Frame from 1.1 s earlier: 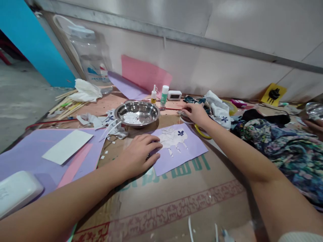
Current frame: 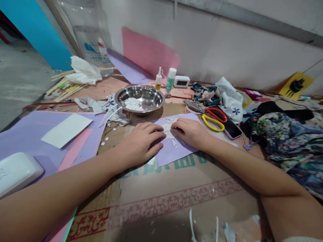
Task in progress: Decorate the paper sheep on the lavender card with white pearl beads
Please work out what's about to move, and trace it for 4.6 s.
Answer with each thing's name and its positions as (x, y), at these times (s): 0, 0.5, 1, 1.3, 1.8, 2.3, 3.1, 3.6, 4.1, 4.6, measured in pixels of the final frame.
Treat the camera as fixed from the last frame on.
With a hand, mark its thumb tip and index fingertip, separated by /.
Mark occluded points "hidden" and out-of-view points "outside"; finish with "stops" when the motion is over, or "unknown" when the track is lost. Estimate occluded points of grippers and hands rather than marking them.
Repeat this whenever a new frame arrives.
left hand: (163, 144)/(165, 138) (163, 144)/(165, 139) (163, 144)/(165, 139) (163, 144)/(165, 139) (163, 144)/(165, 139) (163, 144)/(165, 138) (163, 144)/(165, 139) (160, 139)/(161, 127) (160, 139)/(161, 133) (159, 138)/(161, 132)

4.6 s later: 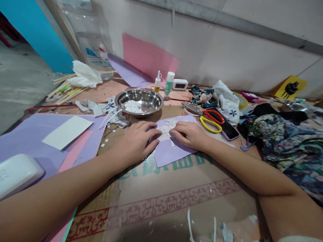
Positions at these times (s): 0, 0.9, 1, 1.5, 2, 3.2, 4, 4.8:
left hand: (158, 140)/(160, 134) (158, 140)/(158, 125) (159, 141)/(162, 129) (153, 137)/(157, 128) (150, 132)/(153, 121) (156, 139)/(161, 135) (156, 139)/(161, 135) (157, 141)/(163, 139)
right hand: (171, 132)/(172, 137) (171, 133)/(166, 133) (171, 133)/(166, 134) (171, 133)/(166, 133) (171, 133)/(166, 134) (172, 131)/(171, 134) stops

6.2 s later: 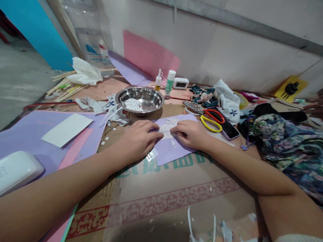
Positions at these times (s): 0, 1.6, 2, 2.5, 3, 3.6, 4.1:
steel bowl with white bits: (139, 100) (140, 101) (137, 99) (154, 107) (156, 106) (159, 116) (157, 116)
thin white paper strips: (111, 114) (109, 113) (114, 114) (147, 131) (151, 134) (162, 147) (165, 146)
left hand: (157, 140)/(162, 138) (105, 99)/(122, 102) (119, 100)/(121, 104) (142, 117)/(145, 119) (144, 120)/(148, 121) (155, 136)/(157, 136) (154, 137)/(159, 136)
right hand: (176, 132)/(170, 134) (179, 123)/(171, 120) (194, 106)/(188, 106) (184, 113)/(183, 118) (188, 104)/(186, 106) (171, 126)/(175, 127) (167, 136)/(170, 138)

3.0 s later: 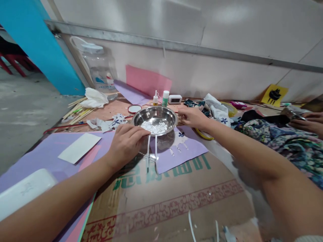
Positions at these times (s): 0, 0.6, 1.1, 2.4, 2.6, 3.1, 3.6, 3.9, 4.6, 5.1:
steel bowl with white bits: (155, 121) (158, 129) (157, 129) (158, 126) (158, 127) (158, 127) (158, 128) (158, 128) (155, 131) (155, 130)
thin white paper strips: (152, 146) (162, 157) (165, 155) (165, 166) (165, 166) (164, 167) (165, 166) (165, 165) (170, 160) (169, 161)
left hand: (146, 133)/(149, 134) (156, 147)/(157, 147) (155, 148)/(159, 147) (155, 151)/(160, 149) (155, 151)/(160, 150) (156, 151)/(160, 151) (156, 151)/(160, 150) (155, 150)/(160, 149) (153, 149)/(161, 148) (152, 151)/(162, 151)
right hand: (182, 117)/(181, 118) (168, 137)/(172, 138) (165, 146)/(168, 147) (168, 149)/(165, 153) (168, 149)/(165, 153) (168, 150)/(165, 154) (169, 149)/(164, 151) (169, 150)/(164, 153) (170, 147)/(168, 150) (173, 146)/(173, 151)

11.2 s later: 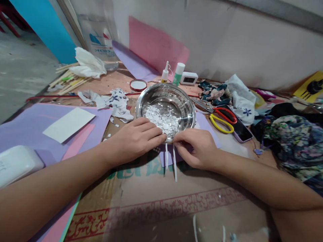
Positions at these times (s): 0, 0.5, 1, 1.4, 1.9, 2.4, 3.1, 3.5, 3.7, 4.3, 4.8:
steel bowl with white bits: (166, 112) (166, 110) (166, 109) (166, 110) (166, 110) (161, 111) (158, 109) stops
scissors with red and yellow handles: (216, 116) (216, 116) (216, 116) (216, 116) (216, 116) (216, 116) (216, 116) (217, 114) (215, 114) (224, 97) (197, 127)
thin white paper strips: (171, 157) (170, 158) (167, 159) (167, 159) (167, 159) (168, 149) (165, 142) stops
left hand: (159, 140)/(164, 139) (160, 140)/(163, 138) (159, 139)/(163, 138) (160, 139)/(163, 138) (160, 139)/(164, 138) (158, 134)/(163, 134) (155, 129)/(161, 129) (159, 133)/(162, 129) (160, 134)/(162, 129) (161, 138)/(163, 128) (161, 137)/(157, 129)
right hand: (178, 144)/(173, 146) (175, 143)/(172, 146) (177, 144)/(171, 147) (176, 143)/(172, 145) (177, 145)/(172, 147) (177, 141)/(172, 143) (202, 106)/(198, 110) (217, 116)/(210, 108) (219, 120)/(210, 110) (213, 104)/(211, 94) (190, 137)/(183, 121)

